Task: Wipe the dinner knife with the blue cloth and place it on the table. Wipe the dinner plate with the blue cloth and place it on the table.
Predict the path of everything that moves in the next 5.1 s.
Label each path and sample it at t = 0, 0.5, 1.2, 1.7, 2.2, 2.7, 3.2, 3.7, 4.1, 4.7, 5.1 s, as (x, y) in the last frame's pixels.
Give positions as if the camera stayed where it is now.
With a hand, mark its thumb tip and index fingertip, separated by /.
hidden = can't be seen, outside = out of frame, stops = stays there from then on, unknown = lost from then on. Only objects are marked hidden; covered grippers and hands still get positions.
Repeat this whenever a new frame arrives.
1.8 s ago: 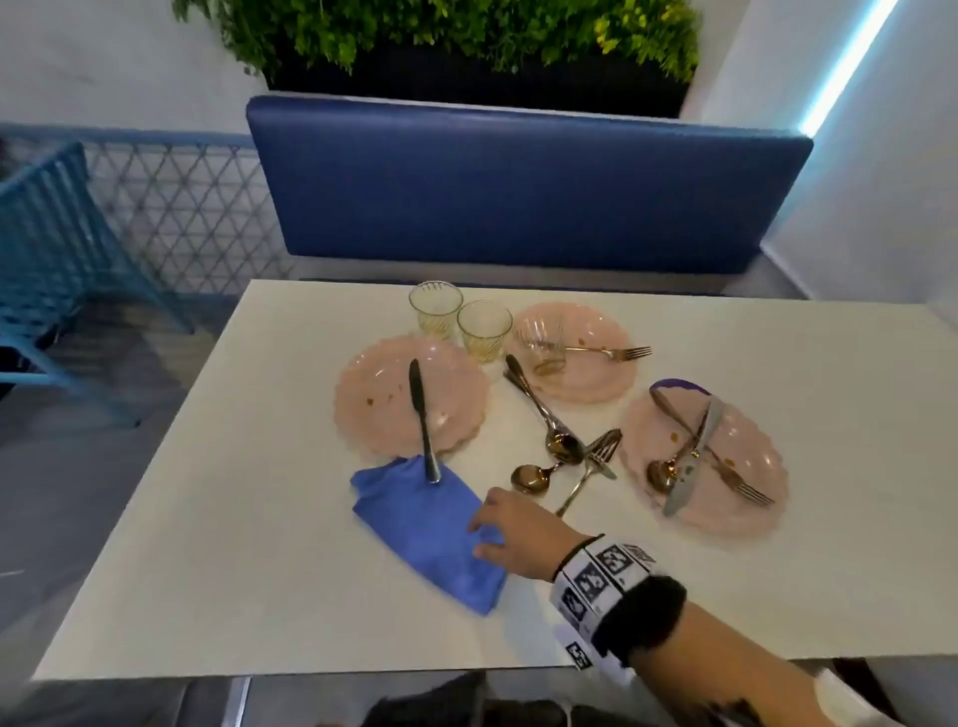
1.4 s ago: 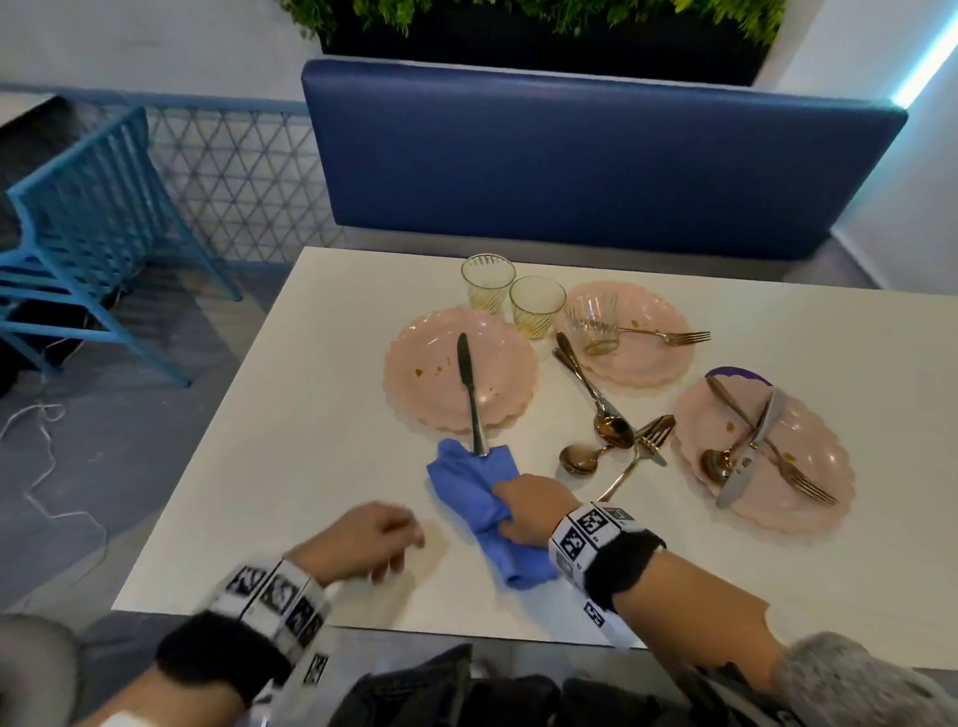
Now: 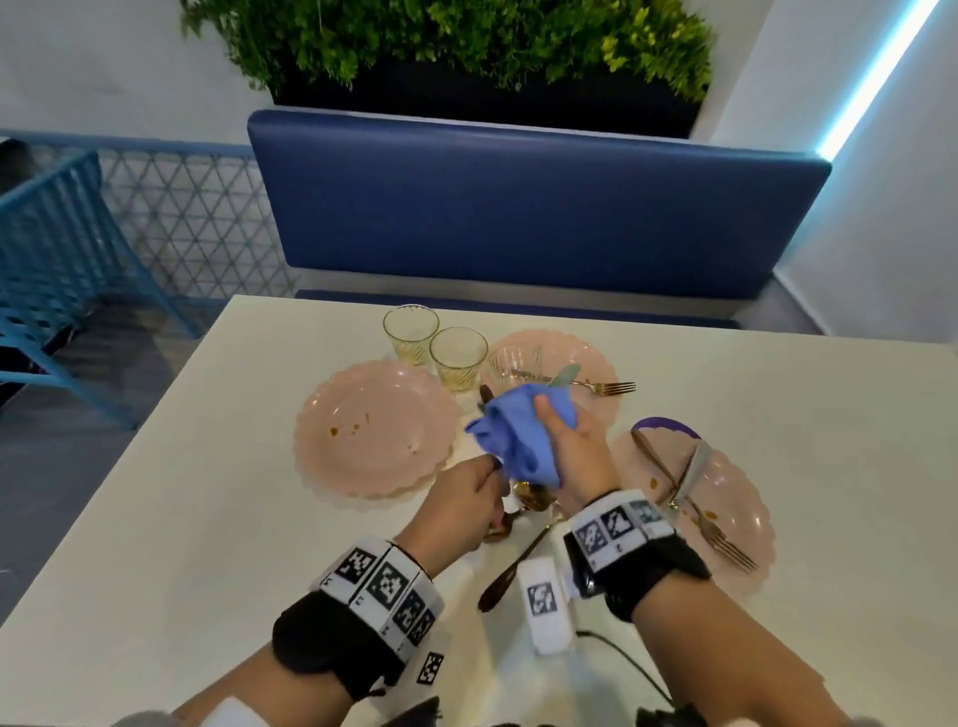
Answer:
blue cloth: (521, 430) (666, 373) (472, 516) (417, 643) (486, 463) (544, 447) (438, 472) (466, 424) (411, 434) (414, 506) (586, 440)
silver dinner knife: (524, 424) (565, 422) (460, 417) (326, 546) (329, 585) (305, 560) stops
pink scalloped dinner plate: (377, 427) (377, 427) (377, 427) (377, 427) (377, 427) (376, 427) (374, 464) (419, 429) (469, 418) (376, 454) (353, 447)
left hand: (497, 471)/(504, 497) (529, 465)/(543, 499) (427, 429)/(459, 436) (319, 517)/(342, 532) (337, 570)/(324, 590) (341, 459)/(347, 491) (280, 469)/(300, 459) (329, 399)/(363, 404) (356, 382)/(388, 407) (273, 465)/(298, 468) (323, 505)/(332, 511)
right hand: (534, 393)/(526, 405) (685, 349)/(662, 354) (472, 465)/(459, 474) (384, 600)/(413, 619) (495, 432)/(484, 420) (545, 432)/(556, 393) (410, 496)/(432, 448) (444, 421)/(458, 384) (385, 444)/(389, 387) (410, 485)/(399, 477) (599, 398)/(578, 419)

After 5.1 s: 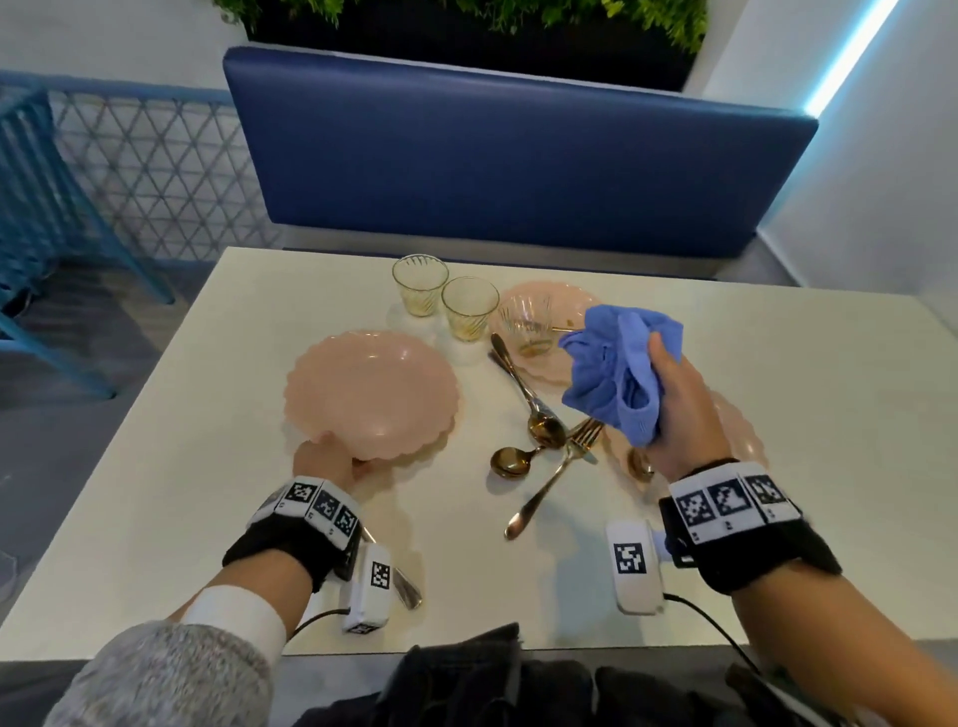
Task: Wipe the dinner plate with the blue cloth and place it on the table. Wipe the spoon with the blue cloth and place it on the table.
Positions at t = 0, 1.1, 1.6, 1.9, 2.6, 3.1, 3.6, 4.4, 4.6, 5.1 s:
blue cloth: (618, 369) (687, 427) (633, 396) (652, 363) (541, 467) (555, 585) (613, 432) (691, 419) (683, 427) (626, 457)
gold spoon: (527, 393) (557, 390) (620, 393) (622, 402) (541, 403) (428, 522) (409, 551) (403, 540) stops
gold spoon: (539, 448) (539, 448) (539, 448) (539, 448) (539, 448) (539, 448) (539, 448) (556, 435) (540, 421) (597, 378)
left hand: (349, 448)/(355, 455) (538, 405)/(535, 408) (605, 403)/(607, 416) (580, 423)/(591, 446) (497, 393)/(524, 397) (418, 504)/(435, 512) (406, 535)/(390, 542) (543, 441)/(534, 441) (544, 428)/(532, 439) (597, 384)/(601, 395)
right hand: (640, 323)/(605, 354) (705, 367)/(694, 387) (631, 361)/(645, 367) (667, 340)/(668, 349) (527, 424)/(520, 419) (502, 563)/(519, 562) (596, 384)/(592, 393) (678, 372)/(665, 377) (667, 388)/(664, 393) (608, 425)/(608, 422)

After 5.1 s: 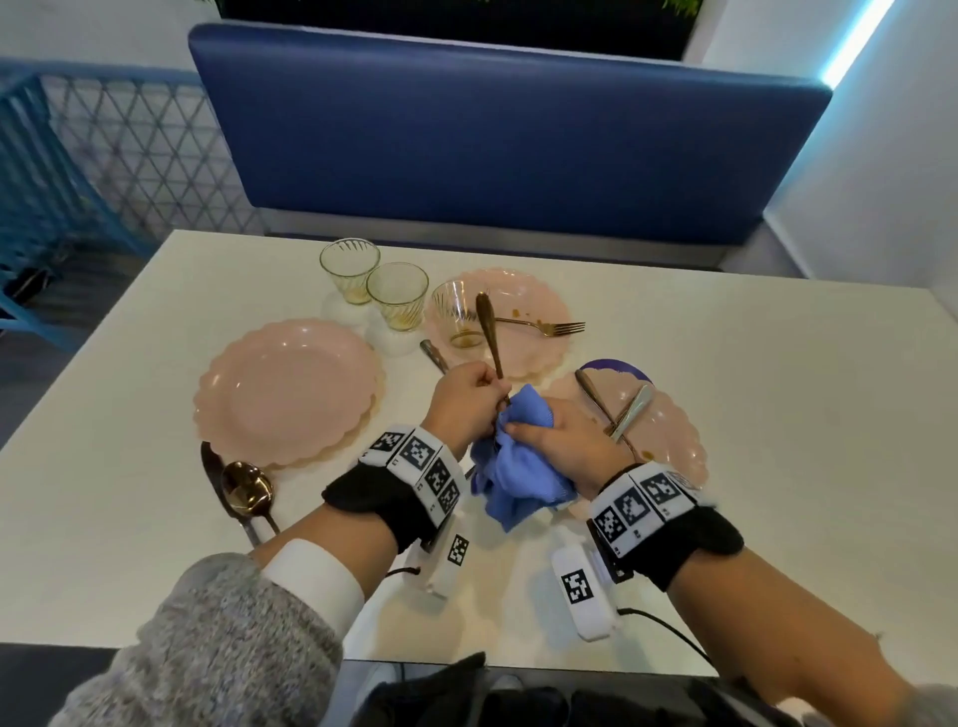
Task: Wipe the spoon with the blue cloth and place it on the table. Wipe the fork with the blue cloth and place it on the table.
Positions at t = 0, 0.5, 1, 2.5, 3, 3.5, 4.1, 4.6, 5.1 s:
blue cloth: (518, 462) (550, 454) (521, 380) (333, 447) (453, 334) (564, 361) (522, 453) (536, 334) (339, 394)
gold spoon: (498, 375) (495, 407) (480, 443) (256, 565) (201, 549) (193, 540) stops
gold fork: (468, 476) (468, 476) (468, 476) (468, 476) (468, 476) (472, 472) (510, 445) (407, 439) (286, 454)
left hand: (501, 381)/(496, 394) (480, 377)/(460, 386) (489, 445)/(488, 472) (297, 512)/(296, 540) (227, 538)/(222, 562) (457, 487)/(444, 478) (491, 457)/(503, 464) (403, 449)/(402, 465) (319, 456)/(315, 487)
right hand: (503, 427)/(502, 423) (536, 424)/(545, 423) (545, 350)/(533, 364) (300, 420)/(334, 410) (442, 294)/(461, 292) (552, 323)/(549, 345) (504, 402)/(505, 426) (553, 293)/(554, 310) (349, 345)/(334, 359)

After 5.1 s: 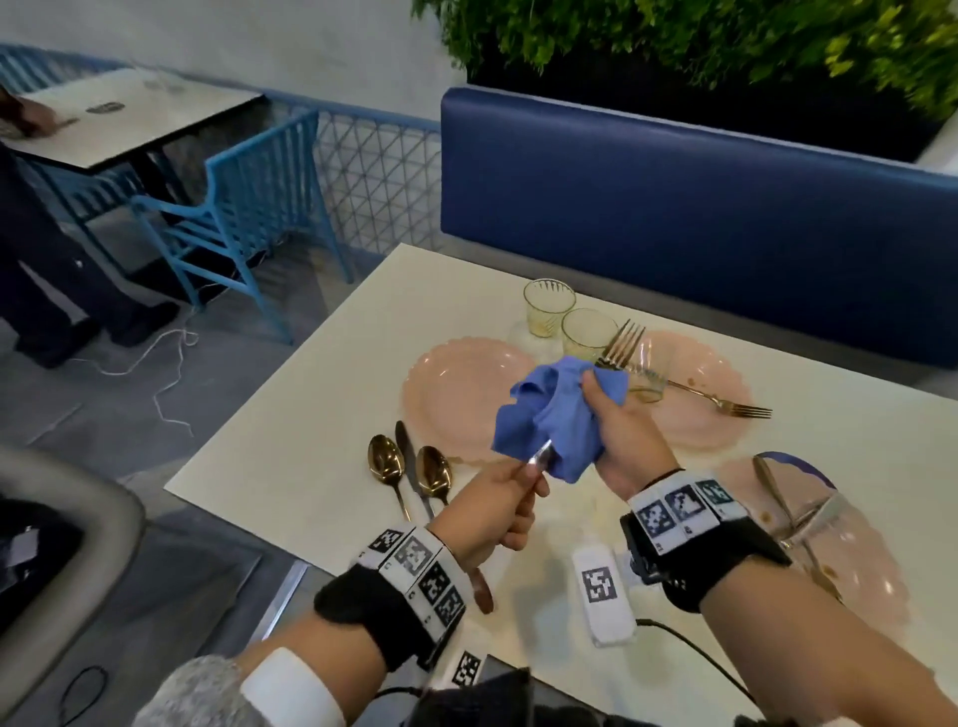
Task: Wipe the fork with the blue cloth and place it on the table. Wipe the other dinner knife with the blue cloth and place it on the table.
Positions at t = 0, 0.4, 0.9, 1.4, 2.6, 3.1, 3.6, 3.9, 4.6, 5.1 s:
blue cloth: (557, 415) (470, 493) (511, 482) (745, 395) (766, 521) (727, 533) (707, 471) (753, 476) (763, 405) (649, 436)
gold fork: (542, 454) (455, 413) (385, 507) (405, 515) stops
silver dinner knife: (631, 452) (631, 452) (631, 452) (631, 452) (628, 455) (628, 429) (740, 458) (736, 467) (755, 458) (706, 415)
left hand: (534, 464)/(536, 490) (437, 405)/(456, 411) (377, 490)/(386, 492) (490, 426)/(487, 417) (612, 434)/(622, 433) (612, 414)/(622, 416) (684, 467)/(690, 466) (706, 472)/(696, 496) (732, 476)/(747, 482) (663, 482)/(672, 494)
right hand: (580, 376)/(558, 383) (454, 449)/(448, 457) (504, 439)/(498, 440) (785, 335)/(746, 350) (816, 489)/(808, 503) (763, 491)/(741, 493) (723, 448)/(705, 447) (777, 429)/(752, 444) (807, 362)/(784, 376) (683, 424)/(653, 421)

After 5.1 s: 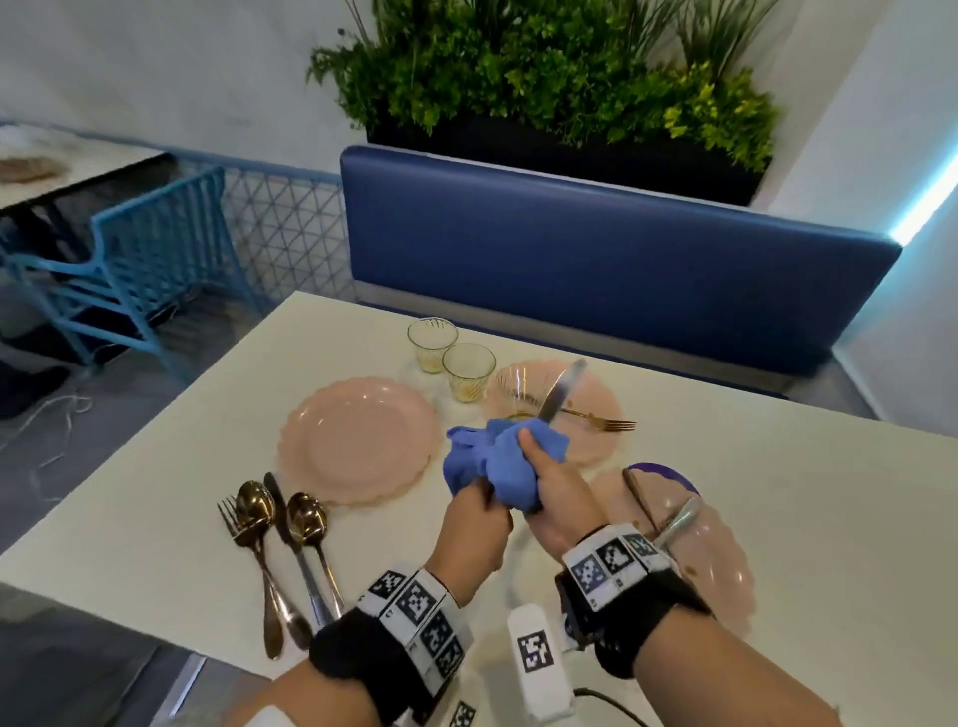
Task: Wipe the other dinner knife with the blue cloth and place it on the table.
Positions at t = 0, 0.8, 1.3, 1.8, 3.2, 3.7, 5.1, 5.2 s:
blue cloth: (501, 459) (389, 605) (467, 499) (651, 460) (797, 610) (697, 567) (564, 505) (556, 516)
silver dinner knife: (533, 432) (338, 510) (249, 567) stops
silver dinner knife: (669, 529) (669, 529) (669, 529) (669, 529) (698, 552) (719, 515) (613, 475) (594, 473)
left hand: (509, 501)/(509, 511) (357, 506)/(370, 525) (270, 563)/(262, 586) (447, 500)/(437, 497) (641, 514)/(643, 519) (658, 524)/(657, 527) (551, 508)/(562, 526) (531, 491)/(550, 502)
right hand: (527, 444)/(508, 444) (354, 579)/(352, 579) (485, 447)/(448, 465) (668, 412)/(650, 432) (815, 565)/(778, 567) (724, 525)/(704, 529) (576, 492)/(568, 485) (560, 494)/(557, 489)

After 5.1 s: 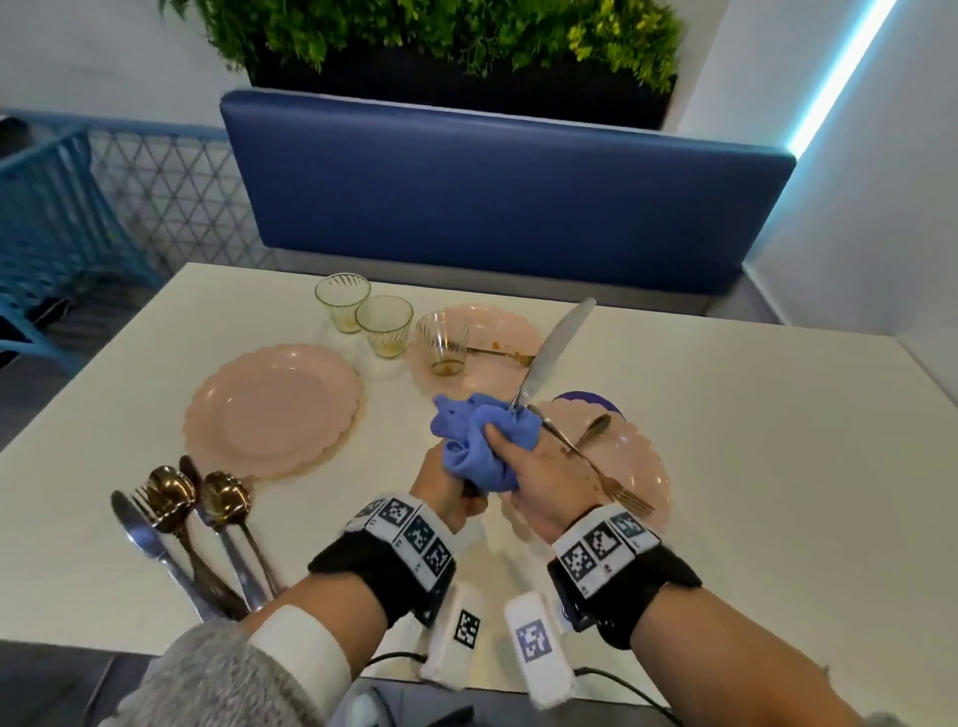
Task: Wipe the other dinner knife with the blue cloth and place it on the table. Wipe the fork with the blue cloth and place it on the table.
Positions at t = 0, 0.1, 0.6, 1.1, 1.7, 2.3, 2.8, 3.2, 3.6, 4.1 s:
blue cloth: (482, 439) (472, 450) (337, 541) (305, 457) (483, 391) (710, 446) (616, 479) (573, 412) (595, 374) (389, 395)
silver dinner knife: (518, 402) (498, 402) (291, 475) (165, 540) (202, 507) stops
gold fork: (584, 459) (584, 459) (584, 459) (584, 459) (590, 463) (595, 468) (597, 450) (561, 426) (489, 403) (400, 388)
left hand: (471, 445)/(479, 459) (448, 432)/(466, 438) (299, 456)/(326, 476) (203, 531)/(197, 547) (346, 442)/(335, 439) (571, 437)/(576, 423) (569, 464)/(572, 470) (543, 445)/(543, 454) (468, 421)/(471, 438) (378, 418)/(388, 409)
right hand: (491, 425)/(484, 420) (474, 429)/(471, 425) (306, 526)/(305, 517) (273, 436)/(295, 441) (483, 353)/(480, 368) (724, 410)/(702, 415) (641, 438)/(616, 459) (585, 377)/(580, 394) (616, 352)/(600, 364) (390, 368)/(382, 374)

